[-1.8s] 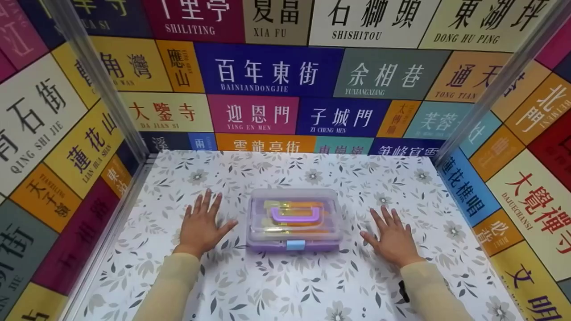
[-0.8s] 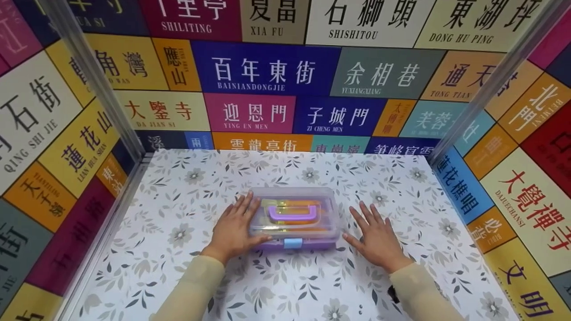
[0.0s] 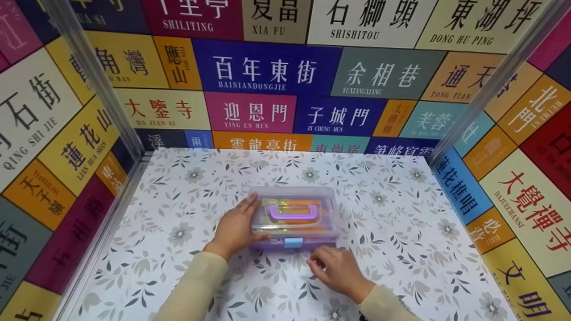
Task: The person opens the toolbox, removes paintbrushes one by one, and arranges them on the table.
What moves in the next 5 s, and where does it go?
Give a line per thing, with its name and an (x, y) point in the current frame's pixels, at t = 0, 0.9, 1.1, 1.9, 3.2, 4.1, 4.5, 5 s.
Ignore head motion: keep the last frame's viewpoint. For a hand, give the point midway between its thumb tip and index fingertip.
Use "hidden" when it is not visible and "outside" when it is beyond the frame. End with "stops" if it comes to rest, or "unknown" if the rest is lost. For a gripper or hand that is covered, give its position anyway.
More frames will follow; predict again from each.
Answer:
left hand: (271, 214) (270, 213) (270, 214) (270, 213) (269, 212) (263, 195) (259, 217) (263, 220)
right hand: (315, 257) (300, 243) (300, 243) (299, 240) (340, 216) (341, 207) stops

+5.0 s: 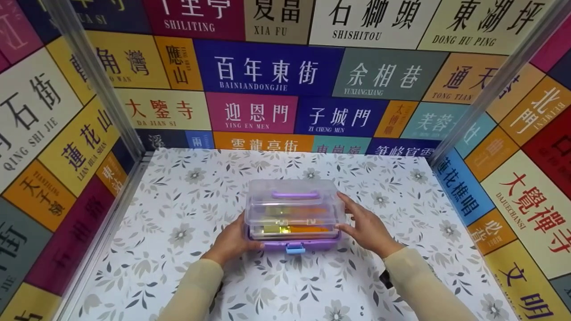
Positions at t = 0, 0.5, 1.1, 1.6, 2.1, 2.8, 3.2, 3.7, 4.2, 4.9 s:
right hand: (343, 205) (343, 195) (344, 177) (344, 166) (339, 169) (337, 173) (336, 176) (333, 179) (332, 183) (337, 183)

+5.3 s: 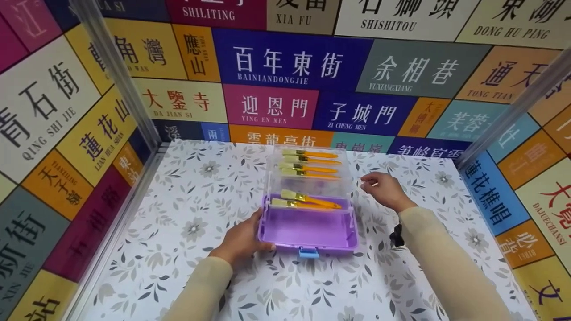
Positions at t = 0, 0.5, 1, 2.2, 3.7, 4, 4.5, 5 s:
orange-handled paintbrush: (309, 199) (309, 199) (316, 204) (311, 198) (379, 205) (375, 210) (368, 221) (362, 224)
right hand: (367, 179) (344, 189) (330, 196) (329, 196) (387, 206) (382, 212) (376, 221) (370, 224)

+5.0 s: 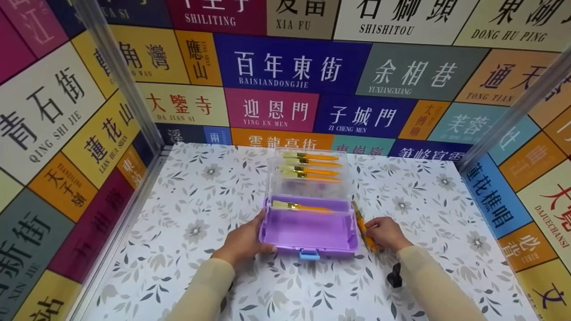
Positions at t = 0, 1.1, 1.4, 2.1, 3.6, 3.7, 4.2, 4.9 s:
right hand: (371, 226) (373, 227) (374, 211) (342, 189) (315, 202) (315, 202) (313, 202) (310, 204)

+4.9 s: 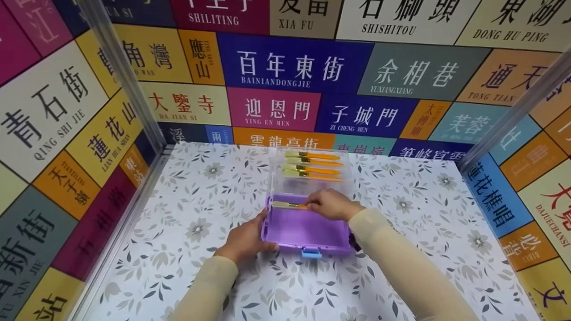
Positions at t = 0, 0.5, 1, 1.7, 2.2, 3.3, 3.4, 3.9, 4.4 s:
orange-handled paintbrush: (302, 207) (303, 206) (304, 202) (327, 189) (355, 193) (382, 218) (381, 220) (376, 224) (374, 224)
right hand: (311, 203) (312, 203) (316, 199) (337, 187) (363, 190) (390, 218) (388, 219) (383, 222) (381, 222)

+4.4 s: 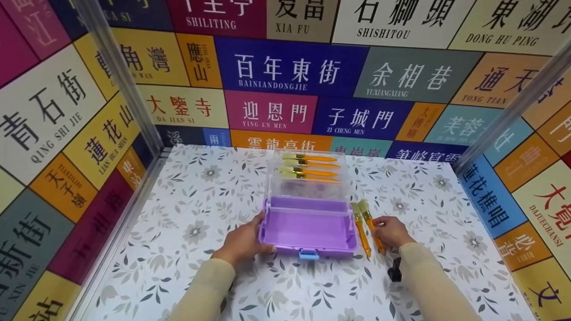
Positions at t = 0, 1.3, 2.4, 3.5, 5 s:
right hand: (378, 224) (378, 224) (381, 225) (375, 183) (323, 168)

